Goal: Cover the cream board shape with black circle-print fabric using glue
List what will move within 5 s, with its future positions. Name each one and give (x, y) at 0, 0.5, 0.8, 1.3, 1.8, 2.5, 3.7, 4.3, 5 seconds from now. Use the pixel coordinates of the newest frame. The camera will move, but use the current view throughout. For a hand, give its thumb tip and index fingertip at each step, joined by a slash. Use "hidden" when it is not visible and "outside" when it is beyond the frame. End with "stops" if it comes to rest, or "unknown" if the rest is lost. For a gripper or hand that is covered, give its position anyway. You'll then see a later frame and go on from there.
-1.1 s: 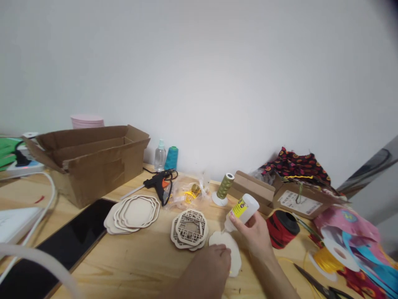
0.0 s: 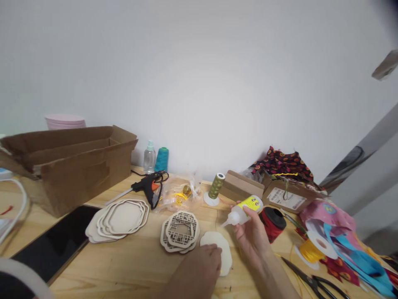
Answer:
white glue bottle with yellow label: (246, 210) (236, 215) (236, 213) (234, 213) (235, 215) (239, 209) (229, 210) stops
left hand: (215, 266)/(224, 259) (219, 271)/(224, 264) (218, 270)/(225, 263) (217, 269)/(225, 262) (216, 268)/(223, 261) (213, 269)/(221, 271) (215, 267)/(222, 267) (216, 269)/(222, 272) (216, 269)/(223, 273)
right hand: (241, 206)/(240, 203) (225, 219)/(227, 212) (223, 218)/(226, 216) (221, 218)/(226, 215) (240, 203)/(234, 206) (243, 204)/(240, 197) (221, 215)/(224, 209) (219, 216)/(222, 209) (222, 215)/(225, 209)

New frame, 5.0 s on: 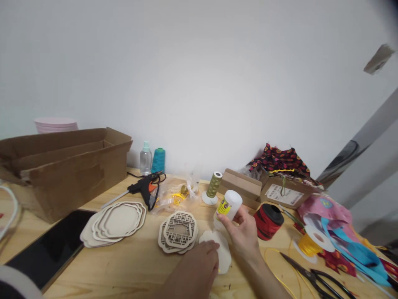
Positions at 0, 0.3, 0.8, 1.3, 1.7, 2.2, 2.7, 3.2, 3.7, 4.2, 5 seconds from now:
white glue bottle with yellow label: (228, 208) (227, 208) (230, 207) (226, 207) (231, 205) (230, 205) (237, 204) (278, 207) (248, 245) (244, 245) (252, 215)
left hand: (214, 268)/(222, 272) (214, 268)/(222, 273) (214, 268)/(222, 271) (215, 267)/(221, 274) (215, 269)/(221, 275) (215, 268)/(222, 273) (216, 268)/(222, 272) (202, 240)/(207, 245) (210, 254)/(212, 268) stops
right hand: (220, 213)/(222, 208) (219, 214)/(221, 208) (221, 212)/(223, 207) (218, 213)/(221, 207) (223, 209)/(226, 202) (223, 206)/(225, 202) (232, 204)/(231, 202) (267, 210)/(263, 207) (233, 251)/(238, 247) (232, 254)/(235, 249) (244, 215)/(245, 213)

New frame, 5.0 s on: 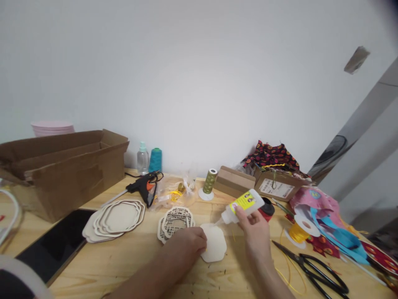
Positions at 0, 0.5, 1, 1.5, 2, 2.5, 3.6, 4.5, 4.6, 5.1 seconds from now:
white glue bottle with yellow label: (243, 205) (227, 203) (226, 203) (227, 203) (237, 194) (225, 200) stops
left hand: (205, 245)/(208, 257) (203, 246)/(208, 256) (204, 246)/(208, 257) (203, 245)/(207, 256) (202, 246)/(206, 259) (204, 233)/(208, 239) (215, 247)/(214, 255) (209, 230)/(213, 235) (208, 228)/(212, 235) (208, 223)/(212, 231)
right hand: (236, 206)/(237, 205) (218, 206)/(222, 201) (216, 207)/(221, 201) (219, 204)/(223, 200) (240, 184)/(234, 187) (228, 190)/(224, 200) (216, 245)/(211, 245) (216, 233)/(214, 235) (216, 232)/(213, 235) (217, 229)/(215, 230)

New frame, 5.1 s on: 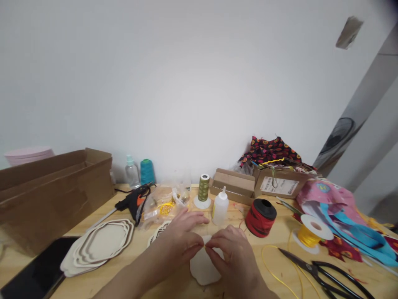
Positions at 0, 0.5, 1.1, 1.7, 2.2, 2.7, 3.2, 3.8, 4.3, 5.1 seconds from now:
plain cream board shape: (206, 260) (206, 260) (206, 260) (206, 260) (206, 260) (206, 260) (207, 259) (205, 250) (206, 256) (203, 257)
short yellow cord loop: hidden (207, 228) (206, 229) (206, 228) (207, 228) (207, 228) (207, 227) (203, 220) (209, 223) (206, 225)
left hand: (200, 240)/(204, 248) (204, 232)/(202, 239) (204, 231)/(204, 239) (204, 233)/(204, 239) (204, 231)/(203, 238) (203, 231)/(203, 238) (192, 230)/(201, 234) (197, 226)/(201, 224) (202, 234)/(209, 233) (197, 232)/(199, 232)
right hand: (210, 245)/(208, 247) (222, 240)/(216, 240) (216, 243)/(205, 241) (215, 243)/(204, 240) (215, 244)/(202, 239) (212, 245)/(202, 242) (211, 284)/(205, 235) (208, 276)/(208, 232) (213, 222)/(207, 219) (211, 238)/(203, 232)

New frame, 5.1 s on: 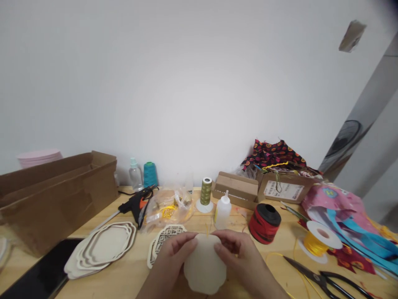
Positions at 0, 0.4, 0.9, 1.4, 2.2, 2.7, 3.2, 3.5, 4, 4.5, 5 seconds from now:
plain cream board shape: (205, 263) (206, 272) (206, 274) (206, 274) (206, 273) (207, 273) (208, 273) (207, 270) (208, 275) stops
short yellow cord loop: (208, 229) (203, 241) (202, 244) (203, 242) (207, 240) (207, 240) (205, 239) (204, 237) (206, 237) (208, 237) (205, 244)
left hand: (199, 237)/(201, 236) (196, 228)/(203, 240) (203, 236)/(204, 240) (203, 240)/(202, 241) (205, 242)/(203, 242) (206, 244)/(202, 241) (208, 244)/(202, 239) (205, 240)/(200, 233) (207, 248)/(202, 236) stops
right hand: (214, 244)/(205, 237) (213, 251)/(200, 247) (214, 255)/(199, 248) (215, 253)/(201, 248) (215, 252)/(202, 247) (215, 252)/(202, 247) (216, 250)/(204, 242) (216, 250)/(206, 236) (214, 250)/(200, 243) (215, 250)/(200, 243) (215, 248)/(206, 250)

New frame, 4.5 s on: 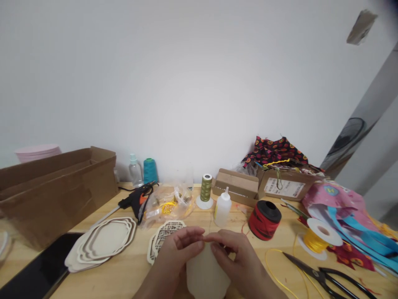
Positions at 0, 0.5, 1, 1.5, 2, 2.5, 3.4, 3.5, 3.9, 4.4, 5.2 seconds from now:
short yellow cord loop: (207, 233) (205, 240) (205, 240) (207, 232) (210, 228) (208, 233) (209, 238) (208, 238) (210, 242) stops
left hand: (206, 243)/(203, 232) (205, 243)/(203, 233) (208, 244)/(205, 232) (207, 241)/(203, 230) (205, 242)/(208, 240) (204, 244)/(205, 246) (208, 240)/(208, 246) (208, 240)/(206, 247) (212, 245)/(209, 249) (211, 245)/(208, 250) (211, 249)/(210, 254)
right hand: (215, 246)/(200, 239) (215, 244)/(206, 246) (215, 244)/(205, 237) (212, 241)/(208, 233) (214, 236)/(212, 223) (213, 243)/(204, 242) (214, 244)/(203, 236) (214, 242)/(205, 233) (212, 239)/(205, 240) (210, 245)/(205, 244) (213, 248)/(209, 234)

